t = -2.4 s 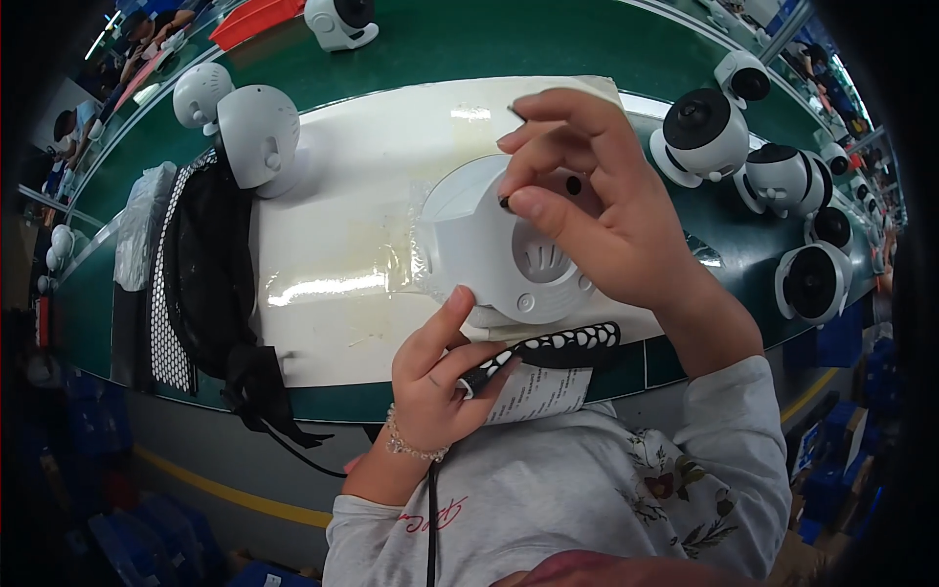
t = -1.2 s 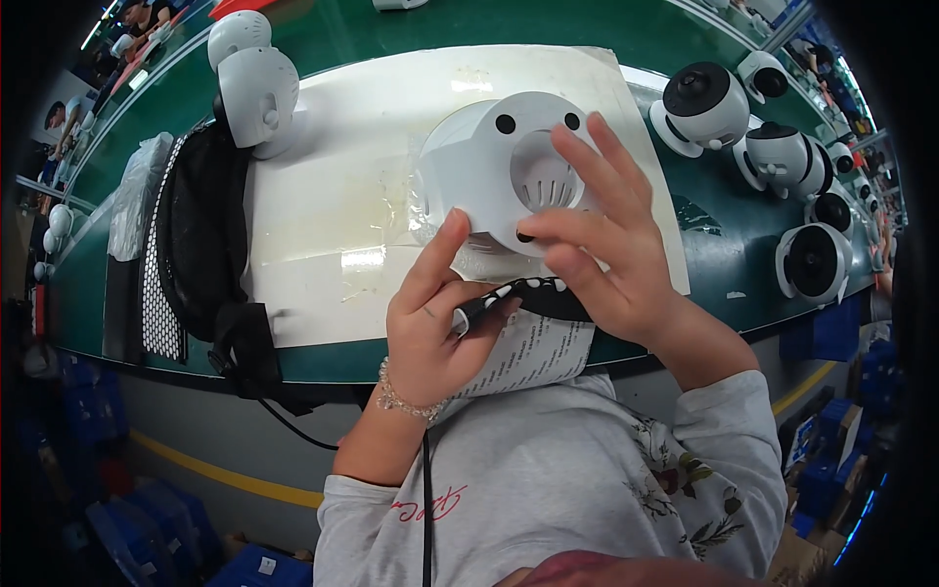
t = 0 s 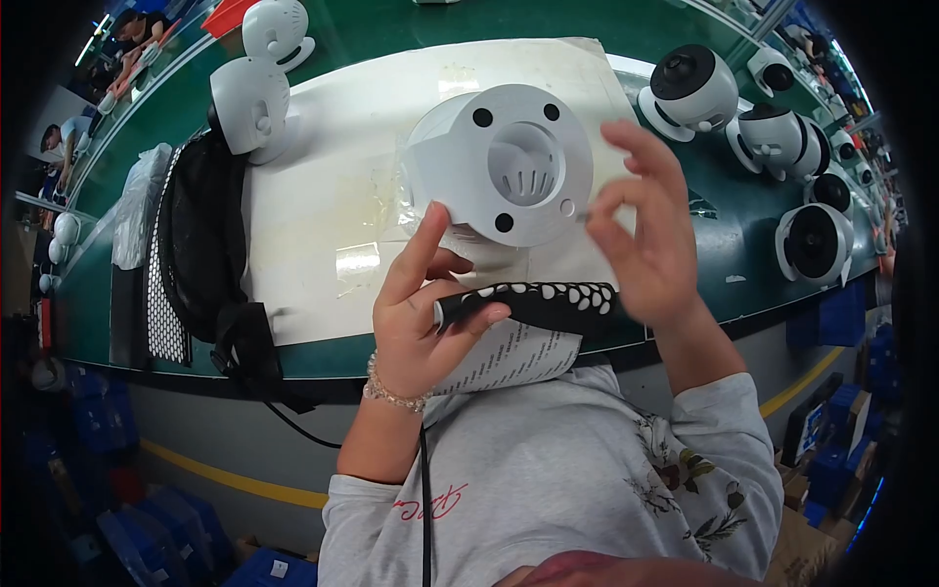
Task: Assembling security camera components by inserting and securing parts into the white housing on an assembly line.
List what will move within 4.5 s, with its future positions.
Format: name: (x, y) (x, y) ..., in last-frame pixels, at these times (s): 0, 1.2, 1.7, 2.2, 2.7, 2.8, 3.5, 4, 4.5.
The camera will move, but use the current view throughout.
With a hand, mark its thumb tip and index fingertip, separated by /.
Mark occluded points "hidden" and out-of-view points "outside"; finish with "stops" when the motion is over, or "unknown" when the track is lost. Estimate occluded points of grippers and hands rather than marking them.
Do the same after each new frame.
white dome camera with black face: (502, 164) (533, 44) outside (654, 8) stops
white dome camera with black face: outside outside outside outside outside outside (497, 156) stops
black sheet of adhesive foot pads: (528, 305) (540, 330) (541, 349) (540, 334) (526, 334) (527, 332) (506, 300) stops
left hand: (512, 316)/(469, 297) (506, 344)/(485, 319) (500, 363)/(486, 337) (505, 359)/(495, 331) (498, 337)/(473, 320) (496, 330)/(468, 316) (476, 307)/(452, 285) (469, 334)/(435, 319) (466, 326)/(438, 323)
right hand: (588, 239)/(593, 231) (578, 14)/(567, 25) (573, 37)/(576, 34) (523, 3)/outside outside outside/(536, 4) (545, 327)/(555, 272) (593, 291)/(591, 240) (577, 295)/(590, 277)

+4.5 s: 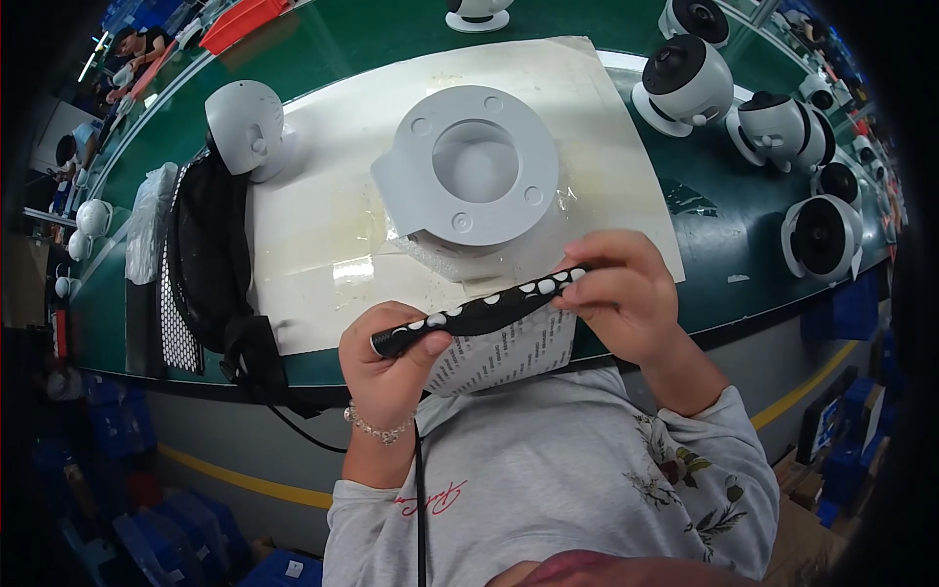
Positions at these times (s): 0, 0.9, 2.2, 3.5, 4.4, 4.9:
white dome camera with black face: (469, 173) (469, 173) (464, 177) (476, 186) (473, 226) (472, 193)
white dome camera with black face: (478, 10) (478, 10) (478, 10) (478, 10) (668, 10) (665, 68)
black sheet of adhesive foot pads: (484, 314) (498, 321) (525, 310) (516, 301) (522, 341) (518, 314)
left hand: (451, 337)/(425, 334) (466, 345)/(437, 341) (488, 316)/(471, 298) (483, 309)/(463, 293) (466, 349)/(457, 333) (473, 318)/(454, 310)
right hand: (561, 304)/(571, 286) (553, 298)/(593, 235) (465, 119)/(402, 15) (567, 160)/(560, 96) (630, 35)/(650, 34) (644, 159)/(650, 139)

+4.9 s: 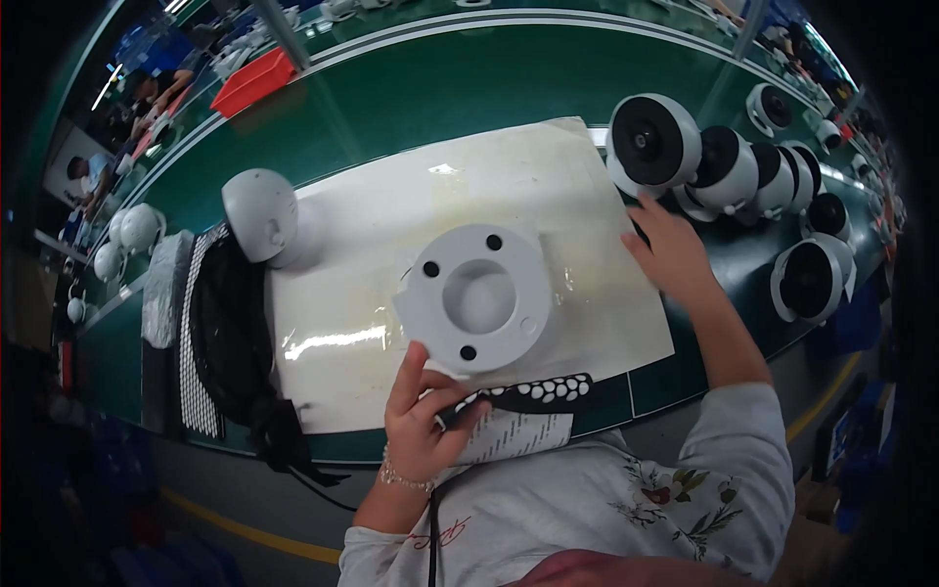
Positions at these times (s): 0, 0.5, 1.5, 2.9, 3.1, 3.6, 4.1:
black sheet of adhesive foot pads: (516, 398) (514, 388) (495, 404) (506, 396) (522, 392) (521, 393) (524, 400)
left hand: (477, 402)/(461, 397) (475, 387)/(459, 385) (460, 400)/(433, 398) (474, 407)/(440, 398) (488, 401)/(460, 389) (487, 400)/(455, 396) (487, 410)/(457, 402)
right hand: (631, 236)/(637, 213) outside (534, 424)/(544, 381) (599, 343)/(606, 328) (546, 316)/(543, 300) (548, 354)/(538, 311) (542, 284)/(525, 224)

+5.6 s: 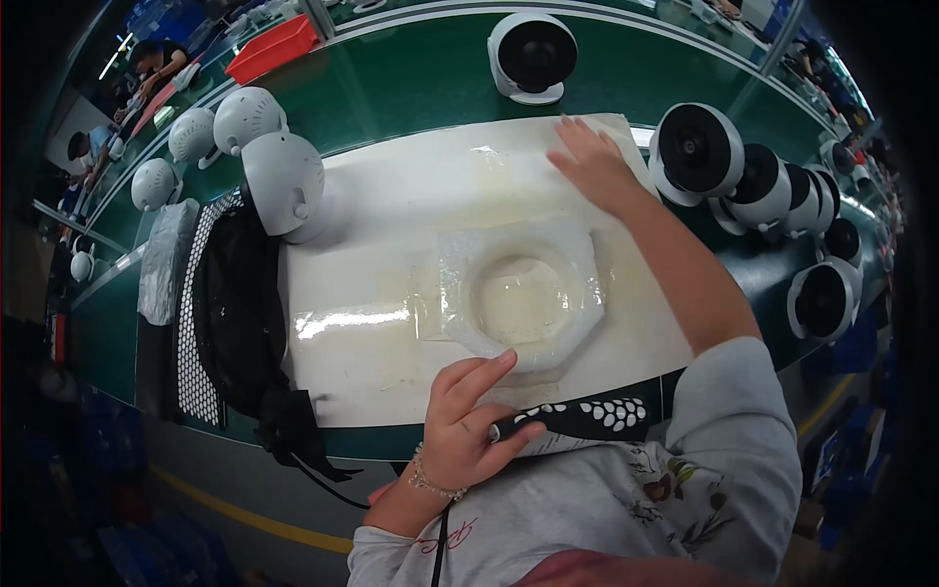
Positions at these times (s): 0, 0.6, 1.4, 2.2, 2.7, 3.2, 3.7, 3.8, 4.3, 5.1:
white dome camera with black face: (697, 153) (671, 228) (549, 284) (549, 284) (549, 284) (549, 284) (546, 289) (543, 291) (541, 296) (534, 287)
black sheet of adhesive foot pads: (572, 420) (569, 416) (555, 405) (561, 416) (568, 413) (503, 425) (578, 405) stops
left hand: (540, 429)/(510, 412) (535, 420)/(506, 409) (488, 404)/(477, 398) (524, 415)/(499, 408) (531, 429)/(508, 421) (541, 440)/(518, 416) (544, 410)/(515, 395) (542, 413)/(511, 401) (545, 414)/(507, 408) (547, 406)/(502, 404)
right hand: (554, 156)/(560, 123) (698, 222)/(706, 193) (601, 437)/(630, 397) (583, 419)/(598, 388) (596, 412)/(630, 395) (547, 479)/(524, 482) (602, 233)/(605, 133) (606, 237)/(612, 150) (573, 238)/(565, 229) (581, 345)/(584, 333)

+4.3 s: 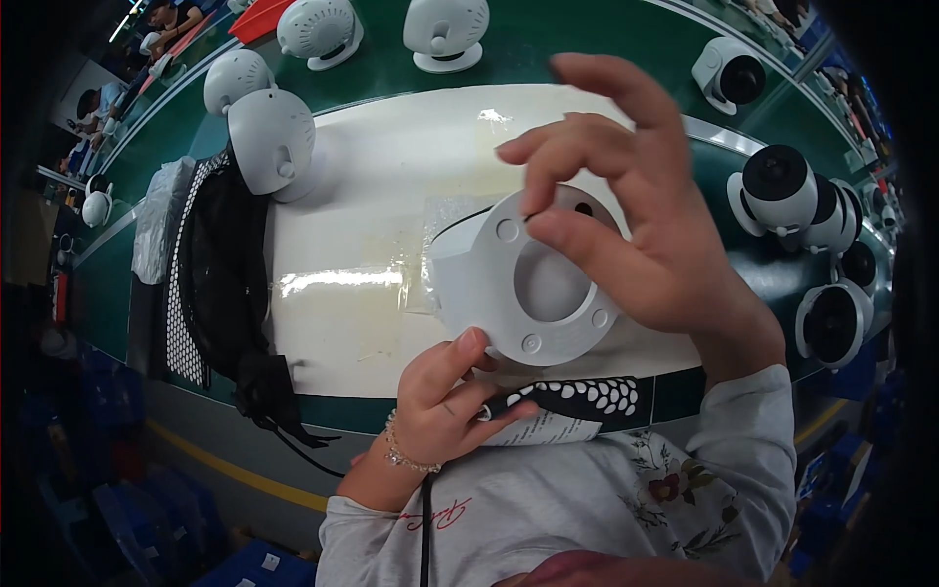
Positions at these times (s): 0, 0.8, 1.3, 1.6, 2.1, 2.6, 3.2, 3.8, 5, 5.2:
white dome camera with black face: (525, 276) (518, 266) (522, 275) (524, 268) (531, 271) (531, 271) (536, 267) (610, 216) (788, 98) (788, 98)
white dome camera with black face: (446, 29) (446, 29) (446, 29) (446, 29) (446, 29) (446, 29) (446, 29) (446, 29) (446, 29) (681, 14)
black sheet of adhesive foot pads: (560, 399) (559, 393) (547, 387) (553, 391) (534, 430) (557, 417) (568, 390) (557, 421) (561, 437) (563, 435)
left hand: (525, 401)/(484, 391) (527, 393)/(479, 386) (528, 391)/(481, 374) (528, 397)/(483, 379) (519, 444)/(507, 422) (529, 425)/(498, 403) (544, 390)/(516, 370) (524, 435)/(501, 409) (523, 454)/(509, 425) (527, 455)/(513, 424)
right hand: (563, 216)/(553, 204) (562, 338)/(567, 325) (553, 371)/(554, 319) (570, 416)/(586, 338) (545, 447)/(543, 411) (613, 354)/(621, 336) (619, 357)/(625, 302) (689, 169)/(682, 167) (654, 75)/(658, 74) (604, 56)/(631, 49)

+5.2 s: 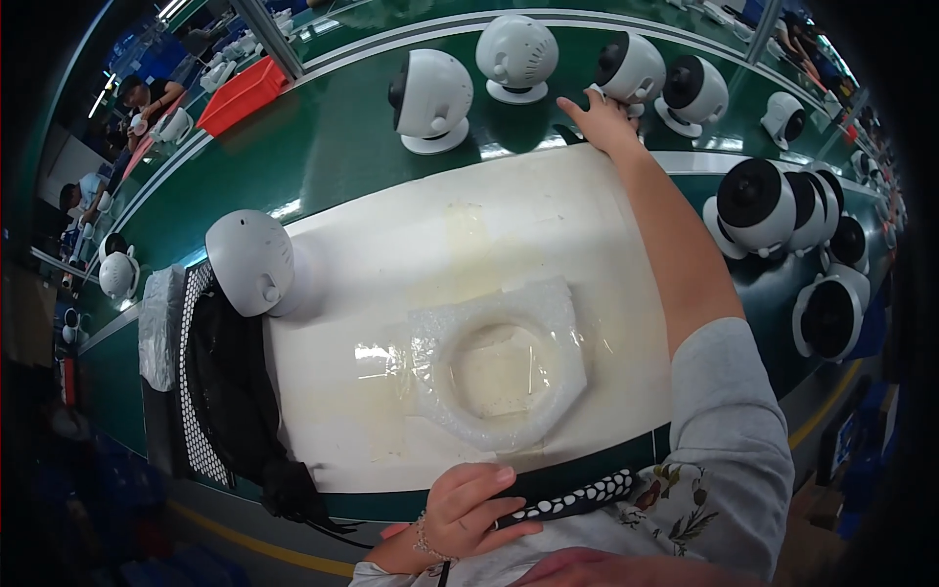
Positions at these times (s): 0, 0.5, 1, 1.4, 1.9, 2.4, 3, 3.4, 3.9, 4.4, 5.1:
white dome camera with black face: (628, 70) (616, 57) (715, 154) (724, 161) stops
white dome camera with black face: (516, 57) (549, 57) (650, 173) (671, 199) stops
white dome camera with black face: (431, 100) (431, 100) (431, 100) (431, 100) (524, 71) (494, 365) (504, 415) (504, 415) (504, 415) (504, 415) (508, 402)
black sheet of adhesive foot pads: (566, 502) (567, 483) (567, 495) (564, 496) (564, 503) (527, 495) (494, 518) (501, 512) (491, 507) (493, 512) (564, 468)
left hand: (536, 523)/(518, 500) (534, 508)/(516, 487) (532, 507)/(511, 484) (534, 503)/(516, 487) (536, 502)/(519, 486) (496, 494)/(473, 484) (473, 523)/(448, 513) (456, 539)/(443, 524) (470, 526)/(448, 523) (478, 513)/(449, 520) (534, 473)/(488, 478)
right hand: (560, 103)/(585, 87) (559, 87)/(588, 73) (651, 208)/(657, 187) (602, 290)/(597, 270) (511, 121)/(518, 104) (526, 307)/(502, 264) (534, 526)/(510, 509) (545, 509)/(531, 494) (541, 497)/(524, 511) (532, 516)/(521, 542) (575, 323)/(621, 195)

